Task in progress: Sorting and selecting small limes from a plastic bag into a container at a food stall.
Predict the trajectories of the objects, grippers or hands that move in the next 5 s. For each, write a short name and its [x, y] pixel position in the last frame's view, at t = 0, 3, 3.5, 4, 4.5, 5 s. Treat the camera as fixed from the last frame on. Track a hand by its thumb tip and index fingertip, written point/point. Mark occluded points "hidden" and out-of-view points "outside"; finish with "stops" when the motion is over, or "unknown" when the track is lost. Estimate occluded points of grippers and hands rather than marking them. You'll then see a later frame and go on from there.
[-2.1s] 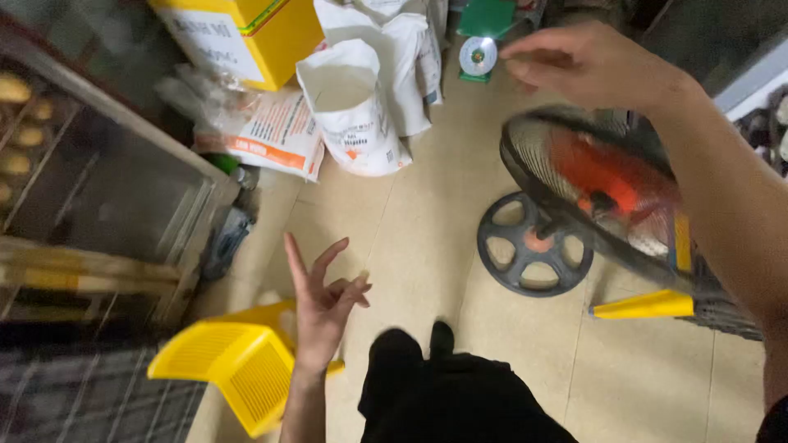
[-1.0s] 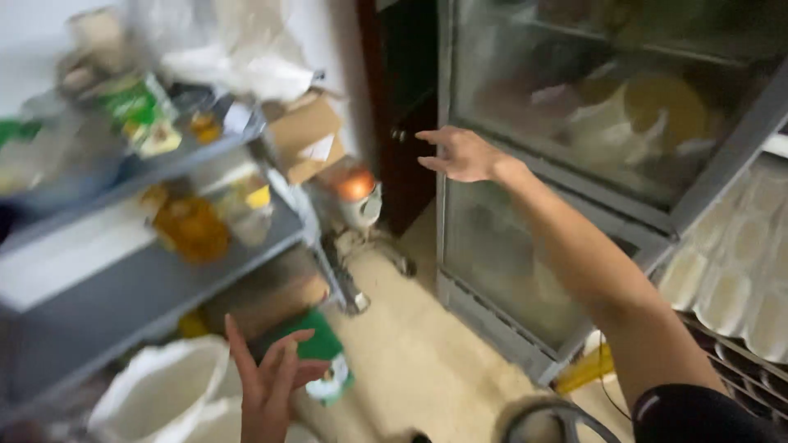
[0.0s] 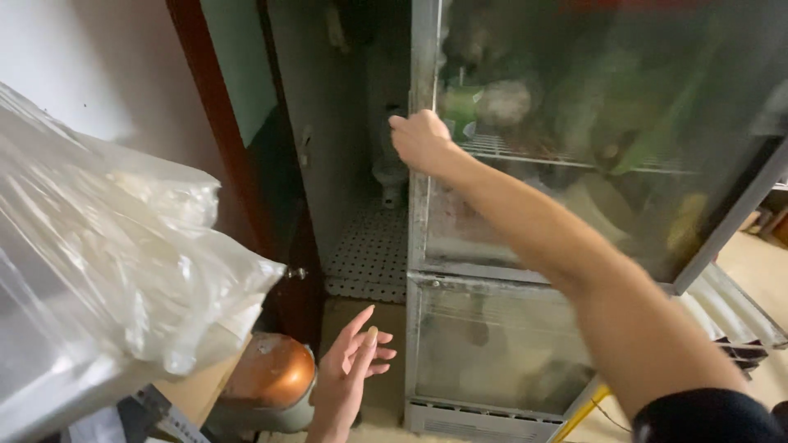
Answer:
metal-framed glass fridge door: [591, 135] [531, 214] outside hidden hidden hidden
right hand: [410, 150]/[409, 142] [450, 390]/[463, 336] outside unknown

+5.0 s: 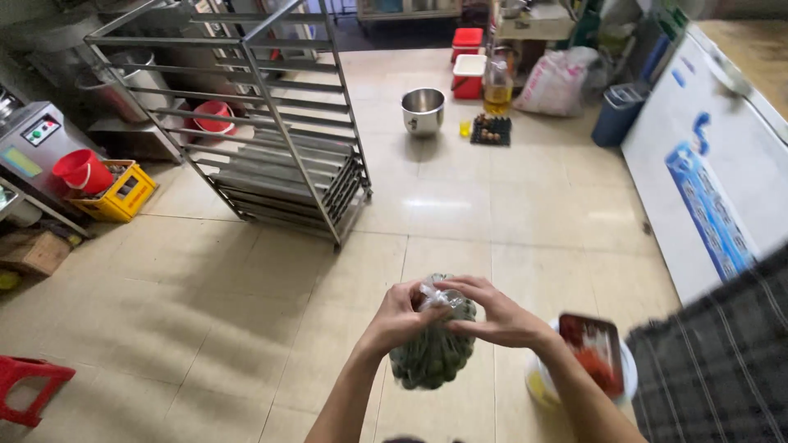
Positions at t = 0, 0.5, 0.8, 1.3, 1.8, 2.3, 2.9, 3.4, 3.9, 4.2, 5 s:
clear plastic bag of small limes: [432, 340] [423, 125] [419, 58] outside outside outside outside outside outside outside outside
left hand: [445, 309]/[444, 301] [424, 103]/[423, 102] [411, 49]/[408, 46] outside outside outside outside outside outside outside outside
right hand: [448, 328]/[436, 285] [427, 106]/[422, 105] [422, 51]/[418, 47] outside outside outside outside outside outside outside outside

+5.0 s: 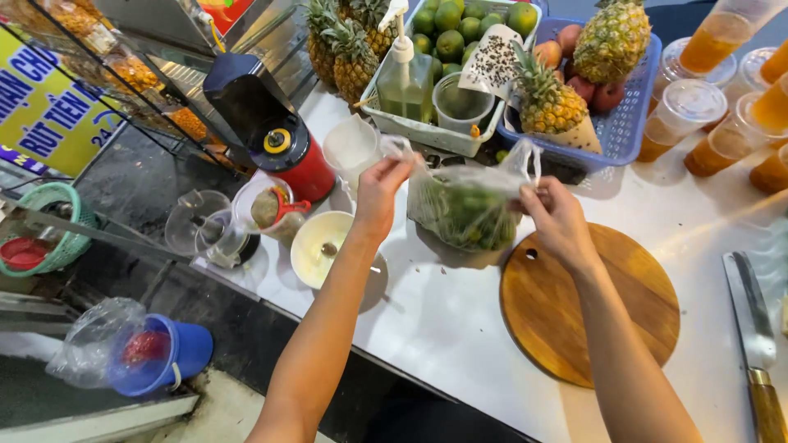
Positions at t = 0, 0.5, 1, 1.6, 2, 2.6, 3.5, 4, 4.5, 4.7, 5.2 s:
clear plastic bag of small limes: [465, 209] [431, 201] [435, 209] stops
handful of small green limes: hidden hidden hidden hidden hidden hidden [452, 227] [441, 138] hidden hidden hidden
handful of small green limes: hidden hidden hidden hidden hidden hidden [434, 223] [433, 209] [418, 137] [419, 87] hidden
left hand: [404, 165]/[411, 159] [404, 200]/[397, 215] [398, 210]/[405, 205] [418, 207]/[424, 203] [419, 217]/[427, 204] [434, 220]/[424, 212] [434, 238]/[438, 221] [442, 222]/[435, 211] [434, 142]/[436, 146] [436, 85]/[437, 90] [461, 93]/[460, 79]
right hand: [524, 193]/[521, 193] [444, 218]/[442, 215] [469, 242]/[476, 193] [468, 215]/[468, 196] [465, 205]/[461, 188] [448, 215]/[445, 195] [462, 232]/[443, 222] [426, 149]/[429, 142] [446, 116]/[459, 103] [458, 88]/[466, 83] [443, 200]/[445, 199]

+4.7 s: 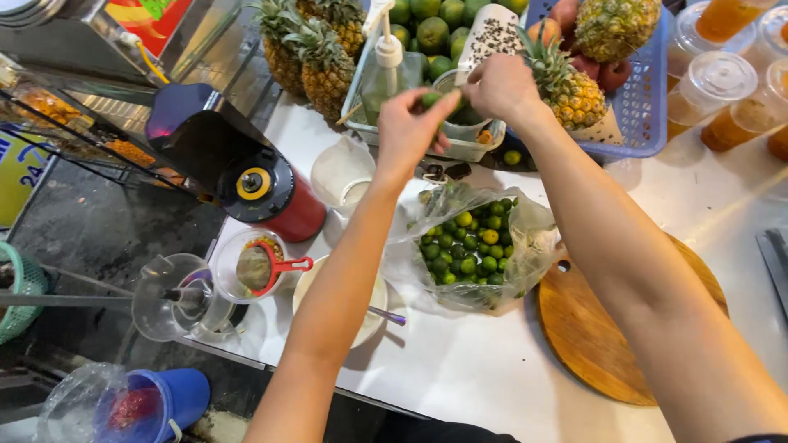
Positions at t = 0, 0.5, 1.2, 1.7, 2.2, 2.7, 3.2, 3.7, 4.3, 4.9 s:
handful of small green limes: hidden hidden hidden hidden hidden [485, 232] hidden hidden [466, 239] [490, 101]
handful of small green limes: hidden hidden hidden hidden hidden hidden [433, 232] [434, 232] [437, 231] [447, 168]
left hand: [456, 99]/[453, 102] [464, 93]/[461, 78] [475, 238]/[474, 231] [431, 209]/[436, 186] [451, 250]/[450, 226] [456, 234]/[445, 211] [431, 217]/[437, 212] [439, 272]/[431, 262] [441, 241]/[439, 225] [444, 245]/[447, 244]
right hand: [466, 90]/[472, 82] [480, 235]/[479, 231] [486, 206]/[491, 194] [490, 218]/[479, 202] [477, 221]/[482, 200] [476, 239]/[478, 233] [474, 239]/[477, 239] [460, 254]/[456, 240] [459, 254]/[466, 238] [470, 106]/[479, 98]

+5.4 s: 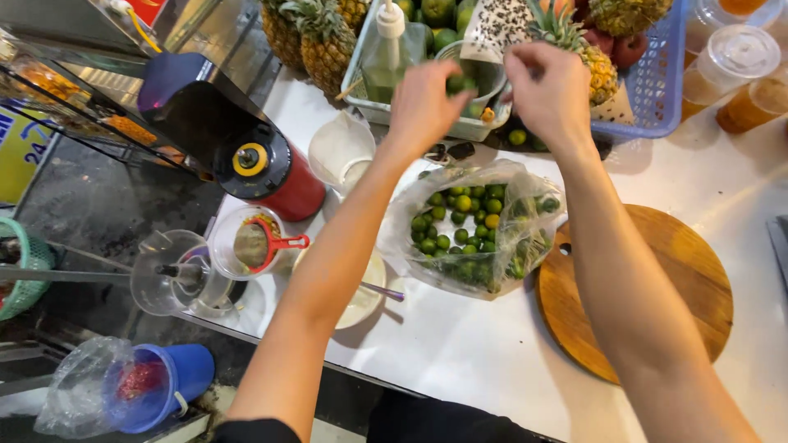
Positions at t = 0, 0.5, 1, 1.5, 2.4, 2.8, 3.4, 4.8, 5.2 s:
handful of small green limes: hidden hidden hidden hidden [512, 226] [520, 197] [520, 206] [528, 222] [538, 226]
handful of small green limes: hidden hidden hidden hidden hidden hidden [483, 197] [505, 216] [503, 215]
left hand: [475, 98]/[461, 79] [472, 81]/[463, 58] [480, 211]/[475, 214] [475, 236]/[467, 228] [493, 205]/[492, 190] [503, 209]/[493, 197] [489, 189]/[488, 195] [512, 225]/[509, 213] [515, 228]/[510, 211]
right hand: [504, 62]/[504, 54] [480, 206]/[477, 199] [502, 191]/[500, 185] [496, 211]/[497, 194] [511, 235]/[514, 215] [516, 204]/[515, 194] [524, 217]/[515, 203] [524, 236]/[518, 215] [528, 240]/[527, 220]

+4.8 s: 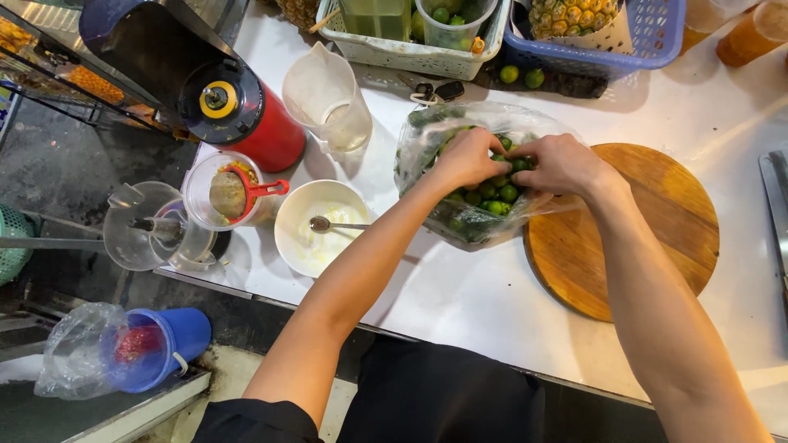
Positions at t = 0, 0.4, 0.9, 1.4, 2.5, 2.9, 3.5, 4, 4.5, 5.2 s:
clear plastic bag of small limes: [478, 172] [479, 174] [479, 176] [479, 176] [483, 187] [487, 177] [483, 178] stops
handful of small green limes: [522, 164] [533, 166] [533, 145] outside hidden hidden hidden hidden hidden hidden
handful of small green limes: [499, 159] [497, 154] [494, 145] outside hidden hidden hidden hidden hidden hidden
handful of small green limes: hidden hidden hidden hidden hidden hidden [462, 163] [448, 155] [452, 154] [450, 137]
left hand: [506, 167]/[503, 155] [509, 171]/[504, 153] [513, 154]/[513, 148] outside [528, 138]/[516, 140] [468, 188]/[470, 183] [472, 178]/[464, 169] [448, 160]/[442, 151] [463, 157]/[449, 149] [458, 142]/[448, 126]
right hand: [518, 178]/[512, 157] [522, 182]/[521, 161] [519, 163]/[512, 154] outside [499, 183]/[505, 172] [520, 165]/[512, 150] [516, 152]/[513, 142] [495, 174]/[508, 160] [516, 165]/[517, 154] [500, 184]/[495, 172]

